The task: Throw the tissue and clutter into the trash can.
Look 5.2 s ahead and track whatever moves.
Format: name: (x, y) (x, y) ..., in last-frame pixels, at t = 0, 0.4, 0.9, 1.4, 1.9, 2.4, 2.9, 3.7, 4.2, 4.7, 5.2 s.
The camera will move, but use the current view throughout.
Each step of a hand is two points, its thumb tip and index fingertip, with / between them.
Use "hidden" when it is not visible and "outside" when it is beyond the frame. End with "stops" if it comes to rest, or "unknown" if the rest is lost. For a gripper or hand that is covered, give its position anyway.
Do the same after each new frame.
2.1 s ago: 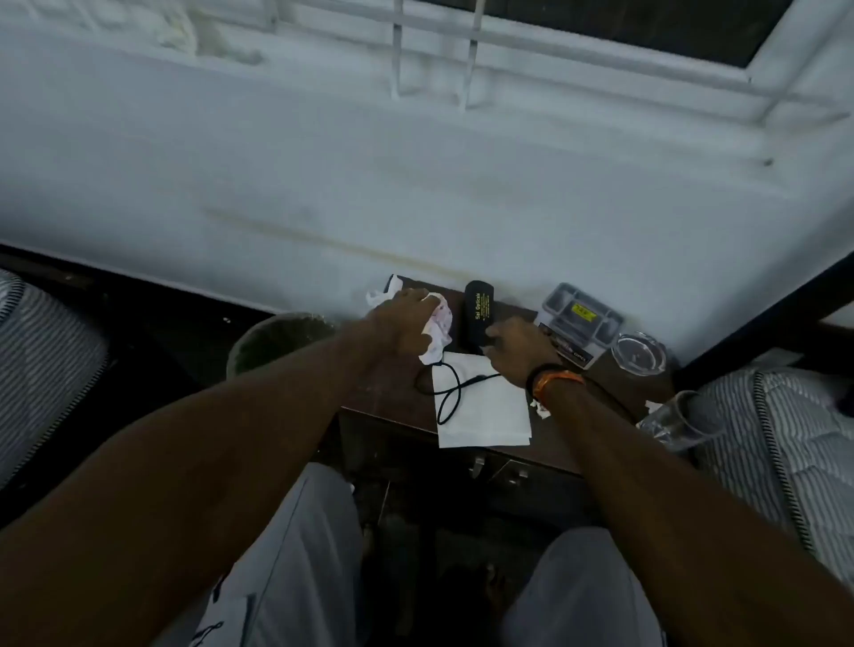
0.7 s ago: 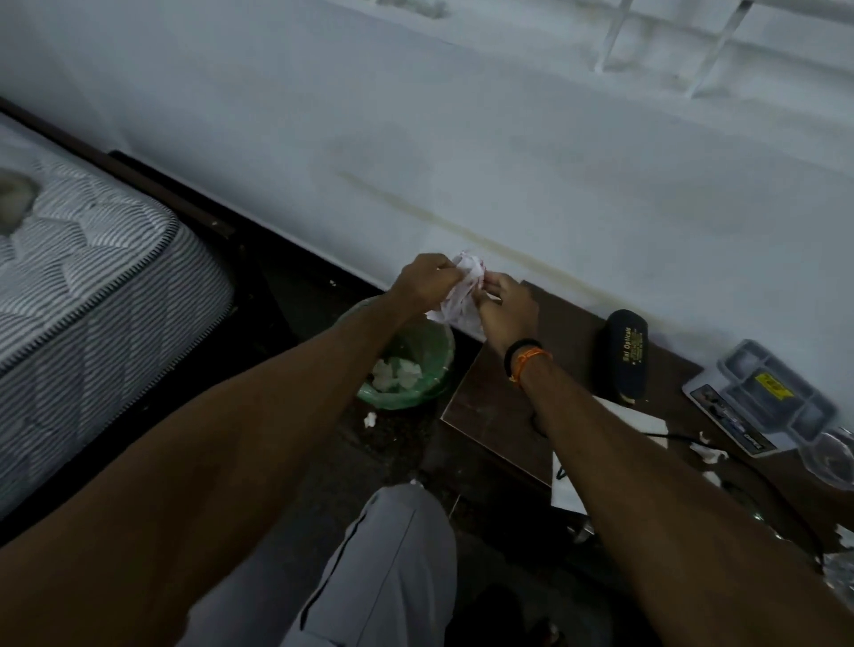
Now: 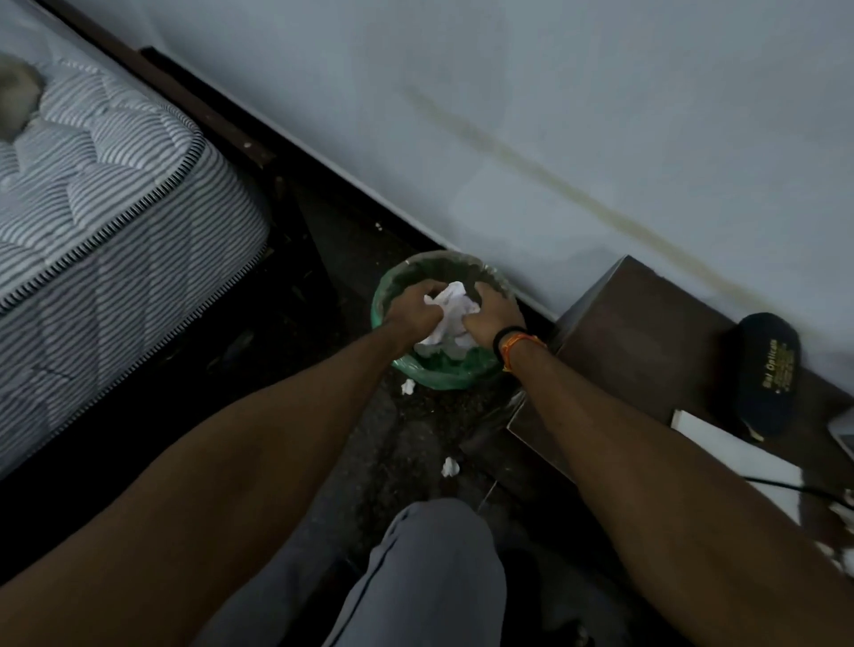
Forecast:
large crumpled white tissue: (451, 316) (448, 333) stops
small twisted tissue scrap: (843, 512) (843, 512) (843, 512) (843, 512) (843, 512) (846, 556) (843, 558) outside outside outside outside
left hand: (434, 316)/(441, 294) (483, 312)/(485, 301) (728, 413)/(728, 409) (817, 542)/(830, 529) (815, 533)/(825, 519) outside outside/(853, 547) outside outside outside outside
right hand: (462, 313)/(474, 288) (548, 302)/(541, 289) (840, 460)/(811, 436) outside (848, 585)/(820, 569) outside outside outside outside outside outside

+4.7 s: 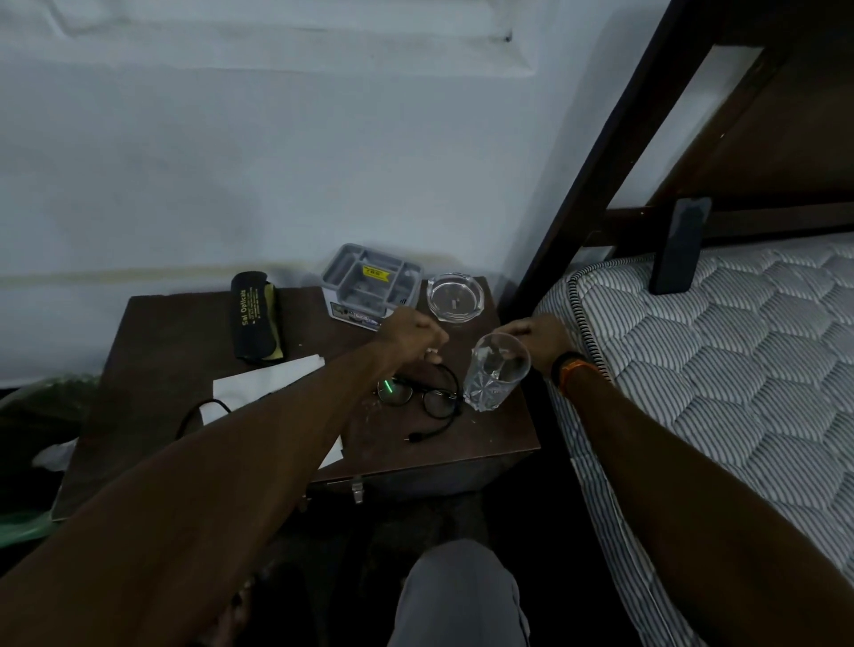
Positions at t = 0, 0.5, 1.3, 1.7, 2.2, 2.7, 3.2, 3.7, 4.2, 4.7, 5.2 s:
small twisted tissue scrap: (432, 352) (391, 336) (301, 303) (136, 363) hidden hidden hidden hidden hidden hidden hidden
small white tissue scrap: hidden hidden (356, 295) (193, 336) (8, 454) hidden hidden hidden hidden hidden hidden
small white tissue wad: hidden hidden hidden hidden (94, 539) (94, 539) (94, 539) (94, 539) (94, 539) (107, 531) (52, 550)
small white tissue wad: (200, 560) (200, 560) (200, 560) (200, 560) (200, 560) (200, 560) (200, 560) (200, 560) (195, 564) (191, 567) (164, 580)
left hand: (438, 341)/(444, 343) (422, 344)/(426, 343) (307, 327)/(324, 307) (134, 357)/(153, 352) outside outside outside outside (64, 582)/(75, 585) (181, 615)/(181, 603) (186, 614)/(190, 604)
right hand: (496, 342)/(496, 338) (498, 346)/(496, 345) (360, 301)/(369, 296) (200, 334)/(209, 333) (7, 448)/(19, 443) outside outside outside (120, 581)/(135, 571) (195, 571)/(192, 555) (162, 574)/(167, 566)

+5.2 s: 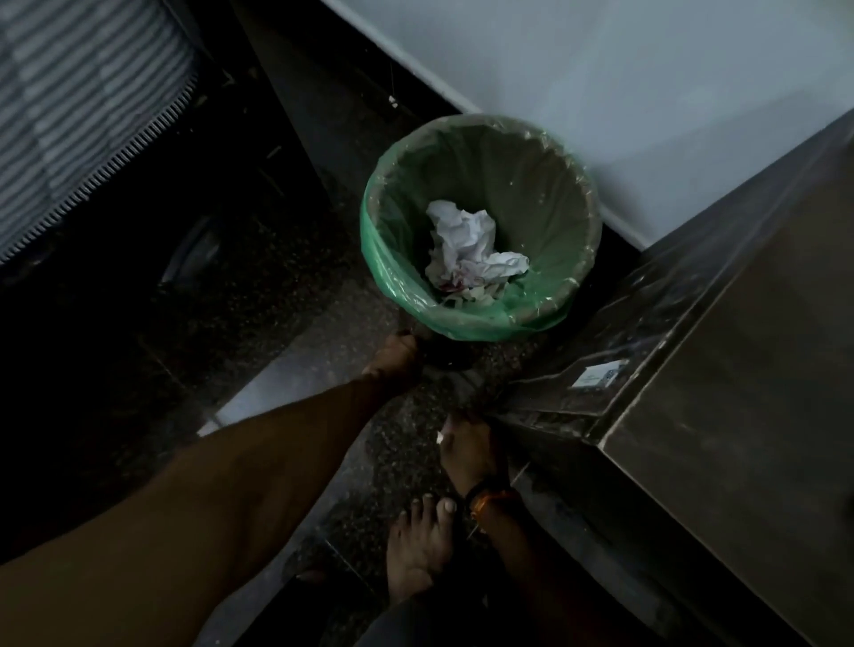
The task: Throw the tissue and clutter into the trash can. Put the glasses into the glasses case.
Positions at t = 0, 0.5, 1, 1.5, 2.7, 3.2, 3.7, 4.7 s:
small white tissue wad: (394, 321) (358, 315) (418, 236) hidden hidden hidden hidden hidden
small white tissue wad: (440, 436) (400, 369) (459, 255) hidden hidden hidden hidden hidden
left hand: (423, 470)/(422, 452) (370, 329)/(363, 318) (423, 247)/(412, 241) (406, 250)/(422, 241) outside outside outside outside
right hand: (444, 432)/(447, 422) (392, 381)/(389, 371) (459, 247)/(475, 246) (467, 257)/(482, 242) outside outside outside outside

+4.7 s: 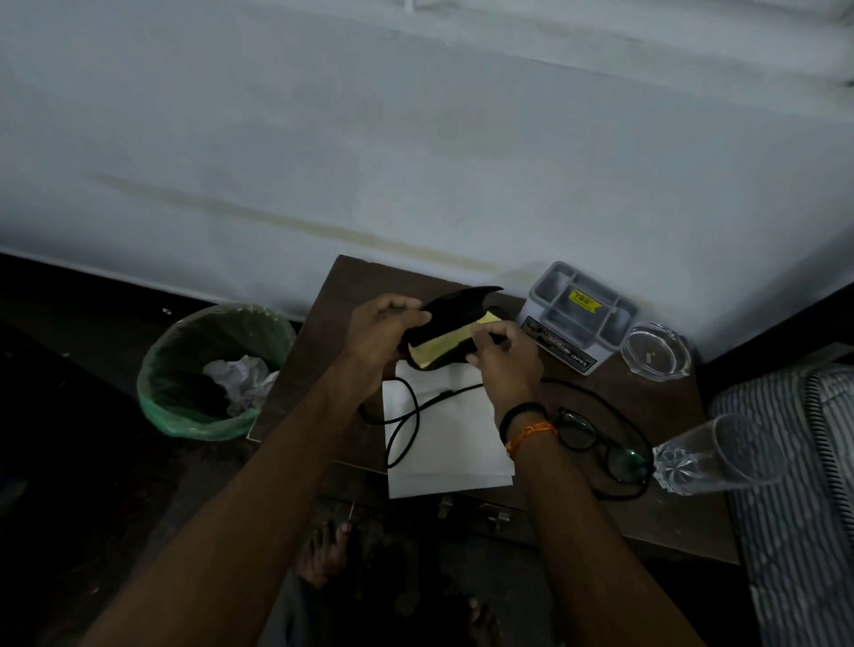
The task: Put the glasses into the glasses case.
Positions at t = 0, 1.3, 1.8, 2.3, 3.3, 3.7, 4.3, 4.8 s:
black glasses case: (451, 330) (475, 323) (473, 314) (459, 313) (455, 319) (462, 327) (457, 325) (452, 323)
black-framed eyeglasses: (600, 447) (600, 447) (600, 447) (585, 433) (545, 338) (455, 341) (451, 335) (451, 335)
left hand: (426, 319)/(420, 313) (473, 376)/(460, 297) (453, 359)/(444, 292) (439, 361)/(429, 293) (435, 370)/(426, 298) (443, 385)/(443, 312) (434, 371)/(428, 309) (426, 361)/(409, 293)
right hand: (476, 329)/(475, 334) (486, 352)/(506, 342) (484, 342)/(513, 338) (581, 391)/(591, 387) (576, 351)/(576, 355) (483, 340)/(471, 327) (506, 321)/(504, 312) (525, 296)/(506, 293)

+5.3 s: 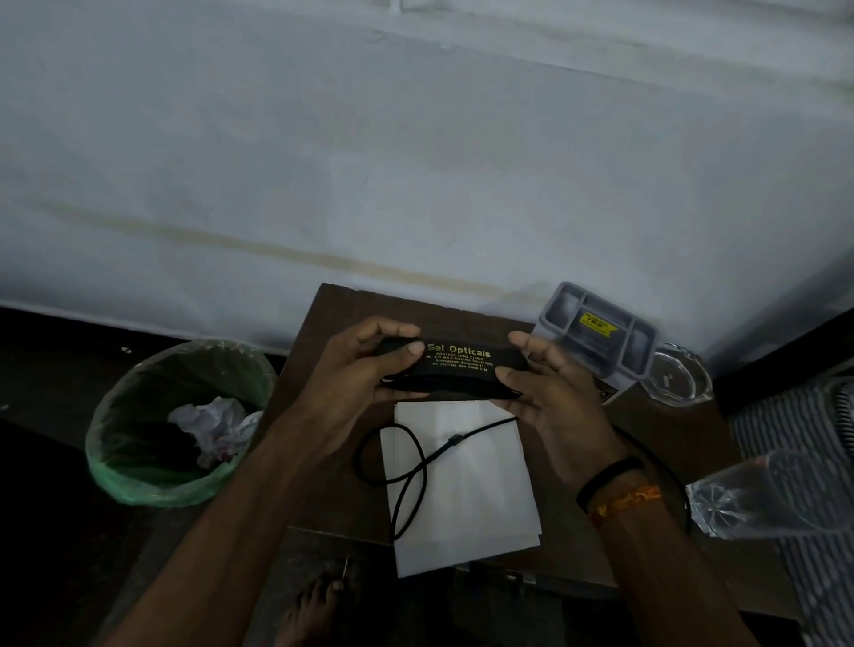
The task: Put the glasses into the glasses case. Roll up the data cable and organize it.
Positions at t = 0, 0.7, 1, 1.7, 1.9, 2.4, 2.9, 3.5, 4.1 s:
black glasses case: (454, 364) (441, 365) (421, 357) (379, 327) (377, 334) (423, 347) stops
black data cable: (487, 426) (487, 426) (487, 426) (487, 426) (487, 426) (487, 426) (445, 449) (438, 432) (408, 398)
left hand: (418, 356)/(418, 341) (408, 359)/(399, 331) (392, 357)/(374, 340) (369, 371)/(363, 327) (366, 376)/(363, 333) (444, 438)/(434, 413) (425, 456)/(422, 445) (413, 331)/(431, 340) (401, 309)/(442, 304)
right hand: (500, 372)/(506, 340) (484, 372)/(488, 345) (468, 370)/(479, 345) (442, 368)/(452, 333) (437, 372)/(441, 339) (499, 404)/(487, 402) (446, 457)/(441, 430) (440, 416)/(418, 381) (386, 417)/(405, 362)

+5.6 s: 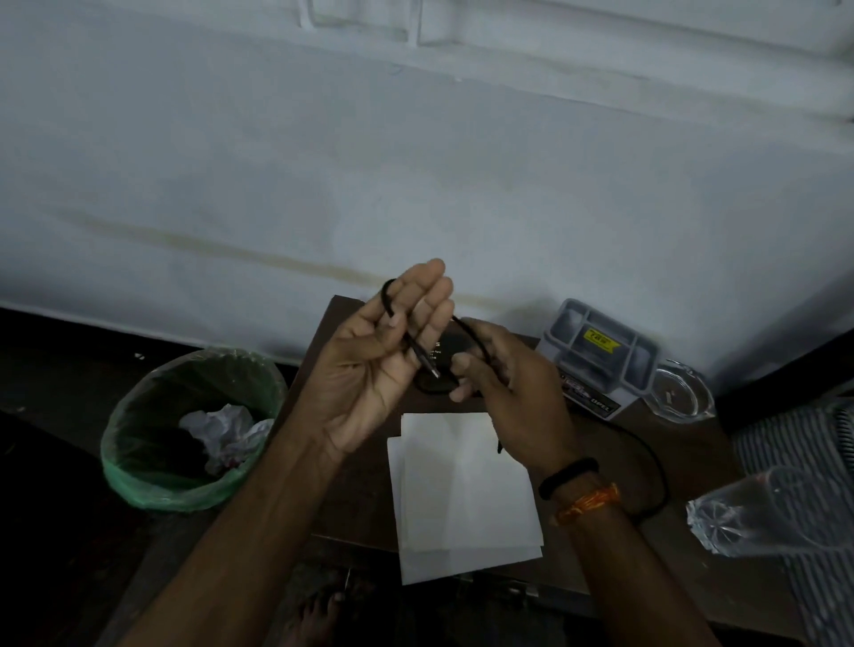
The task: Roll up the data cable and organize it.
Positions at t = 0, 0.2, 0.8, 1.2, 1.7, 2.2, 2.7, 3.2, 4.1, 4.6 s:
black data cable: (470, 334) (459, 337) (457, 309) (495, 289) (480, 276) (422, 272) (435, 244) (442, 256) (562, 214) (563, 273)
left hand: (412, 322)/(435, 275) (384, 305)/(389, 256) (273, 274)/(287, 224) (401, 286)/(433, 327) (468, 366)/(470, 334) (462, 351)/(473, 321) (438, 294)/(471, 269) (363, 283)/(368, 269) (441, 332)/(445, 300) (433, 323)/(447, 355)
right hand: (461, 353)/(459, 318) (466, 360)/(456, 338) (545, 322)/(510, 329) (535, 312)/(492, 361) (537, 306)/(499, 337) (497, 342)/(479, 346) (527, 305)/(509, 313) (571, 306)/(553, 317) (467, 382)/(446, 343) (597, 325)/(576, 325)

